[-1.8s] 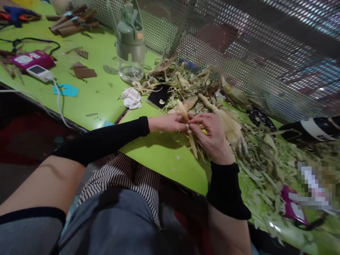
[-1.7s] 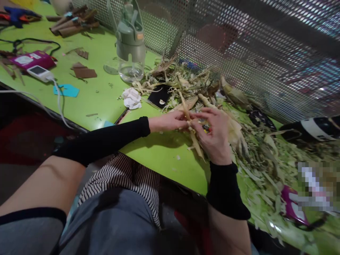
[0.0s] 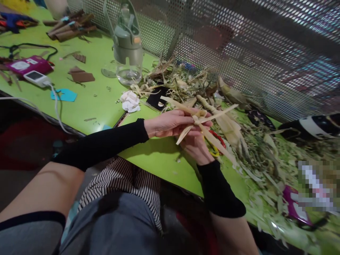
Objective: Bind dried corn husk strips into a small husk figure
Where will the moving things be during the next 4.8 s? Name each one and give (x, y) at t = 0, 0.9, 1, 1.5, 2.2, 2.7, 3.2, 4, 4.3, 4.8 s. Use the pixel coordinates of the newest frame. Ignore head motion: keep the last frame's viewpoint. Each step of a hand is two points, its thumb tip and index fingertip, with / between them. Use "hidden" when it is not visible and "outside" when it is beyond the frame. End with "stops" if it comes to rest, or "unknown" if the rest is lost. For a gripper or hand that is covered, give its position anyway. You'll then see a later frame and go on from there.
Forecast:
knotted bunch of pale corn husk strips: (197, 119) (191, 108) (188, 105) (192, 116) (196, 120) (202, 130) (197, 119) (189, 119) (187, 118) (192, 118)
left hand: (197, 117)/(209, 114) (195, 105)/(197, 103) (193, 102)/(196, 101) (198, 120)/(199, 112) (202, 121)/(199, 114) (201, 138)/(203, 131) (198, 113)/(203, 114) (191, 104)/(200, 104) (189, 101)/(198, 105) (194, 111)/(203, 111)
right hand: (172, 125)/(171, 127) (173, 131)/(182, 145) (172, 130)/(179, 144) (204, 113)/(200, 122) (232, 110)/(203, 114) (213, 118)/(208, 121) (198, 115)/(193, 113) (180, 122)/(182, 122) (182, 120)/(187, 112) (182, 122)/(186, 116)

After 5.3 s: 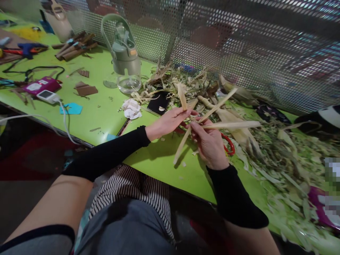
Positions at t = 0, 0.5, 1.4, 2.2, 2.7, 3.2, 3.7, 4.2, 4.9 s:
left hand: (193, 109)/(201, 115) (194, 115)/(202, 117) (199, 119)/(196, 132) (194, 117)/(200, 121) (197, 119)/(192, 123) (192, 119)/(188, 124) (188, 109)/(187, 116) (194, 122)/(193, 122) (191, 120)/(196, 119)
right hand: (188, 120)/(192, 119) (200, 114)/(190, 113) (194, 119)/(200, 126) (192, 120)/(197, 121) (188, 123)/(191, 121) (187, 124)/(194, 121) (193, 121)/(196, 119) (185, 127)/(202, 119) (183, 127)/(193, 128)

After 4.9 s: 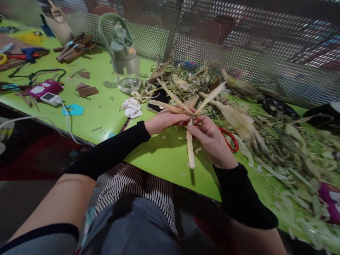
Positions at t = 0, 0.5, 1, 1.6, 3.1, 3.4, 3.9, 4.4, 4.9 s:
knotted bunch of pale corn husk strips: (192, 116) (192, 121) (193, 116) (191, 119) (194, 115) (194, 116) (192, 116) (193, 118) (193, 127)
left hand: (192, 117)/(197, 116) (192, 127)/(192, 125) (195, 118)/(194, 121) (200, 116)/(192, 122) (203, 122)/(196, 119) (200, 122)/(194, 121) (197, 122)/(191, 122) (199, 119)/(197, 123) (198, 130)/(195, 132)
right hand: (184, 124)/(194, 125) (191, 117)/(196, 118) unknown

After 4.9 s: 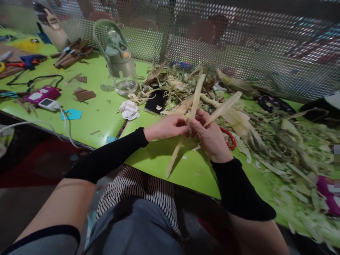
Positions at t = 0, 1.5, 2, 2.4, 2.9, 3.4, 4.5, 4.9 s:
knotted bunch of pale corn husk strips: (190, 126) (188, 128) (191, 123) (190, 121) (191, 120) (186, 120) (192, 128) (192, 127)
left hand: (195, 128)/(192, 131) (187, 131)/(187, 126) (191, 119)/(186, 120) (192, 122)/(185, 120) (195, 123)/(188, 123) (190, 131)/(186, 128) (201, 129)/(186, 132) (194, 127)/(190, 129)
right hand: (188, 116)/(189, 114) (188, 126)/(190, 127) (188, 127)/(193, 123) (189, 122)/(192, 125) (189, 117)/(207, 111) (187, 121)/(183, 123) (210, 110)/(195, 118) (197, 123)/(192, 124)

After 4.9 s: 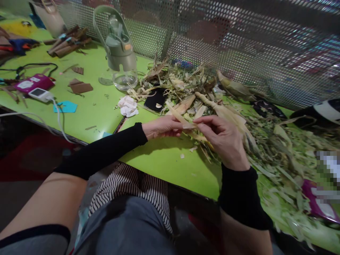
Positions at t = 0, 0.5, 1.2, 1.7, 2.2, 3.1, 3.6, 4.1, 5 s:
knotted bunch of pale corn husk strips: (191, 127) (192, 126) (195, 129) (191, 130) (196, 126) (197, 122) (202, 119) (201, 123) (192, 129)
left hand: (193, 127)/(189, 129) (189, 129)/(193, 124) (190, 129)/(192, 124) (192, 130)/(194, 124) (185, 129)/(191, 121) (199, 116)/(199, 123) (199, 119)/(211, 117) (197, 121)/(209, 119) (198, 122)/(198, 125)
right hand: (196, 124)/(191, 124) (198, 121)/(197, 124) (194, 126)/(195, 130) (191, 125)/(191, 129) (197, 124)/(201, 123) (196, 121)/(192, 123) (211, 113)/(210, 118) (205, 116)/(207, 115) (206, 117)/(196, 131)

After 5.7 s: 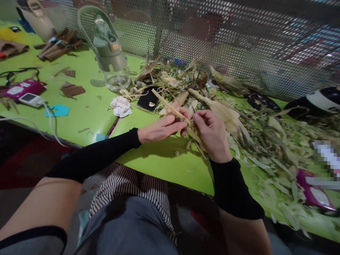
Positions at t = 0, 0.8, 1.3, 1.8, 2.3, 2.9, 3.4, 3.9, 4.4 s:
knotted bunch of pale corn husk strips: (189, 124) (189, 127) (187, 132) (189, 139) (186, 129) (186, 126) (191, 128) (185, 118) (186, 117)
left hand: (190, 122)/(187, 122) (194, 130)/(192, 127) (190, 130)/(187, 139) (194, 141)/(181, 148) (187, 121)/(190, 134) (189, 123)/(187, 135) (192, 123)/(190, 139) (184, 120)/(183, 124) (185, 118)/(184, 122)
right hand: (187, 113)/(192, 117) (196, 109)/(200, 113) (206, 106)/(210, 114) (181, 120)/(181, 125) (196, 112)/(194, 110) (186, 114)/(186, 124) (202, 109)/(202, 116) (183, 117)/(185, 124) (187, 119)/(187, 121)

